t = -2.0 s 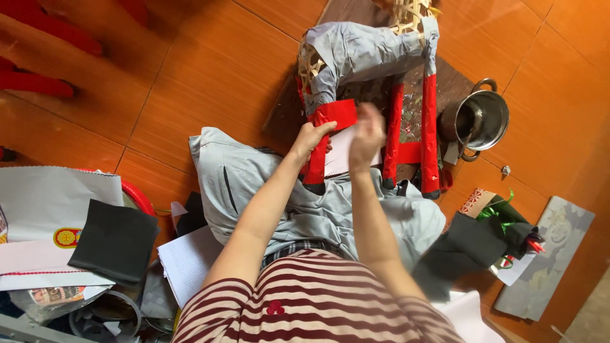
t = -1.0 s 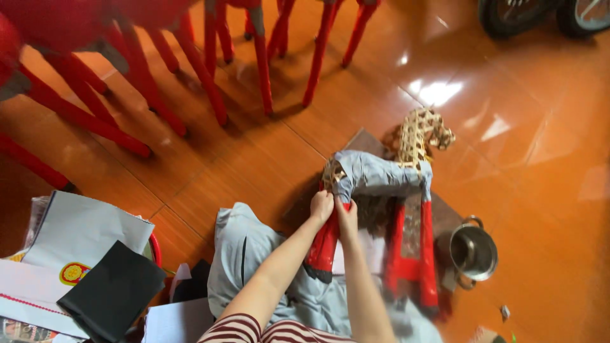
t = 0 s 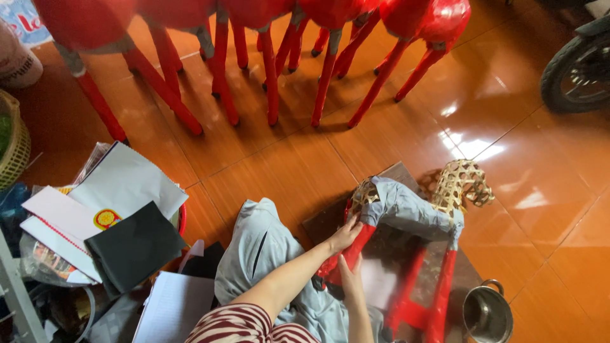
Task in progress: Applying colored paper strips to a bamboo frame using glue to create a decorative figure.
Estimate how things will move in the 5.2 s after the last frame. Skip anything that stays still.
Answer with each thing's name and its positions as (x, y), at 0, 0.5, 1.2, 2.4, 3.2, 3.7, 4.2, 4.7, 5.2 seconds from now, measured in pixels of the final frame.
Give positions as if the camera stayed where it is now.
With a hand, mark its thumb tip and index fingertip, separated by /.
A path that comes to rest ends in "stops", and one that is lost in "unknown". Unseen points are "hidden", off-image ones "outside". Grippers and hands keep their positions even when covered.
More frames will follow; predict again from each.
bamboo horse figure with red legs: (410, 212) (409, 213) (409, 209) (427, 150) (420, 153) (416, 144) stops
left hand: (363, 221)/(362, 211) (360, 216)/(366, 209) (361, 204)/(358, 198) (343, 207)/(340, 183) (339, 209)/(333, 181) (309, 226)/(310, 209) (319, 298)/(317, 299) (330, 292)/(329, 289) (342, 281)/(342, 276)
right hand: (341, 255)/(351, 245) (340, 256)/(349, 246) (346, 261)/(343, 253) (376, 238)/(382, 222) (361, 245)/(385, 223) (357, 309)/(372, 293) (330, 339)/(332, 320) (373, 342)/(382, 334) unknown

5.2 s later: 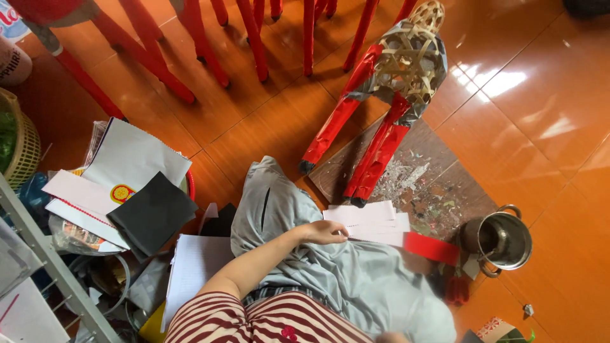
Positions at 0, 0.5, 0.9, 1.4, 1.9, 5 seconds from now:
left hand: (345, 241)/(346, 236) (339, 290)/(335, 288) (340, 263)/(339, 265) (339, 243)/(339, 241) (324, 206)/(324, 202) (343, 310)/(349, 312)

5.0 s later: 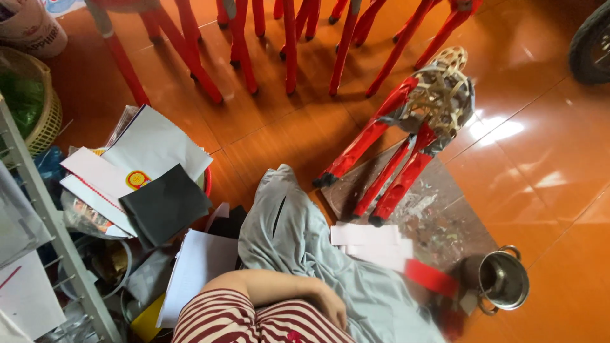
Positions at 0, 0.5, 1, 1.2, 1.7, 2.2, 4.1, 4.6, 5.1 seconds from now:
stack of white-backed red paper strips: (97, 175) (97, 175) (97, 175) (97, 175) (97, 175) hidden (77, 186) (81, 179) (58, 133)
left hand: (338, 340)/(342, 342) (349, 313)/(352, 310) (338, 274)/(339, 270) (326, 297)/(325, 296) (332, 264)/(333, 263) (307, 221)/(307, 222) (67, 171)/(59, 169) (62, 167)/(53, 167) (33, 137)/(31, 128)

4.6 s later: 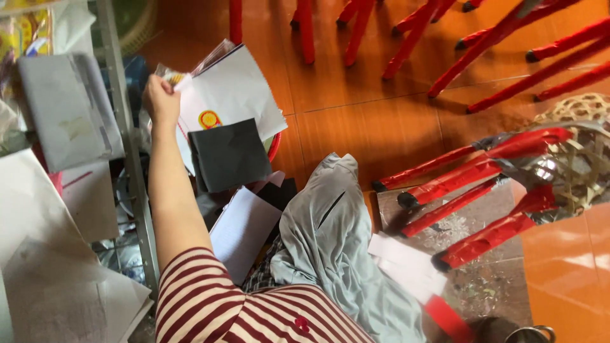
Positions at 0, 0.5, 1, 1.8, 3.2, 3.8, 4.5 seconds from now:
stack of white-backed red paper strips: (186, 105) (200, 62) (346, 228) (362, 257) (290, 155) (208, 161) (210, 155)
long white-backed red paper strip: hidden hidden hidden hidden (386, 307) (409, 328) outside
left hand: (174, 88)/(167, 86) (182, 62)/(185, 52) (340, 205)/(348, 204) (371, 242)/(377, 246) (253, 133)/(272, 125) (252, 132)/(251, 130) outside

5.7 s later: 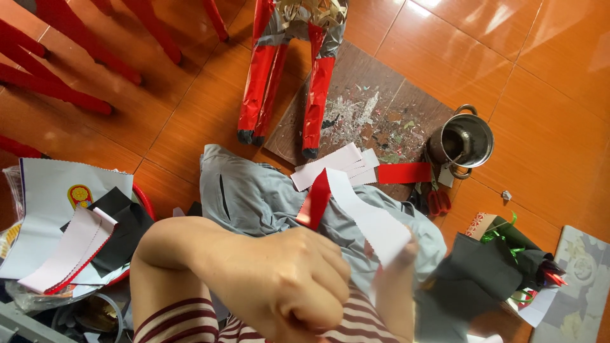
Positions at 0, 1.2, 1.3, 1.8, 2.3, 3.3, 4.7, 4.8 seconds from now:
long white-backed red paper strip: (357, 210) (360, 209) (359, 208) (353, 232) (365, 228) (346, 117) (337, 191) (337, 194)
left hand: outside/(290, 306) (329, 154)/(339, 146) (329, 153)/(337, 146) (363, 210)/(375, 202) (342, 218)/(344, 217) (331, 76)/(337, 71) (337, 180)/(335, 175) (337, 182)/(335, 178)
right hand: (403, 247)/(377, 237) (407, 248)/(381, 245) (407, 250)/(382, 246) (386, 244)/(373, 243) (383, 221)/(374, 219) (355, 142)/(354, 139) (343, 178)/(345, 177) (345, 176)/(345, 175)

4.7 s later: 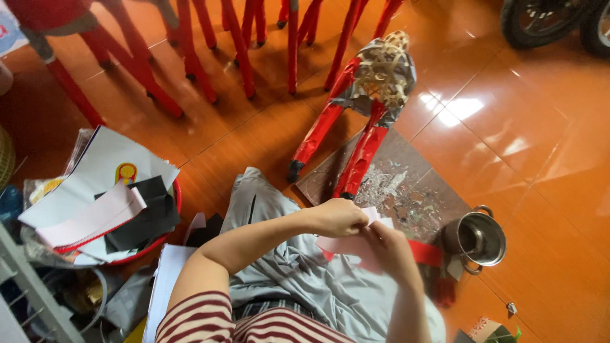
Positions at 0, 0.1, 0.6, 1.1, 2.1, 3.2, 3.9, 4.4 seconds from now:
long white-backed red paper strip: (357, 243) (357, 245) (359, 250) (350, 228) (366, 232) (380, 221) (357, 224) (358, 221)
thin glue brush: hidden hidden hidden hidden hidden hidden (473, 260) (453, 250)
left hand: (360, 232)/(360, 227) (361, 233)/(360, 229) (355, 247)/(360, 240) (348, 222)/(351, 224) (365, 228)/(375, 228) (349, 241)/(353, 236) (335, 242)/(337, 239) (334, 240)/(336, 238)
right hand: (366, 232)/(367, 233) (368, 231)/(368, 231) (383, 236)/(380, 245) (419, 228)/(412, 237) (407, 229)/(396, 229) (452, 225)/(471, 221) (467, 259)/(467, 260) (450, 274)/(454, 266)

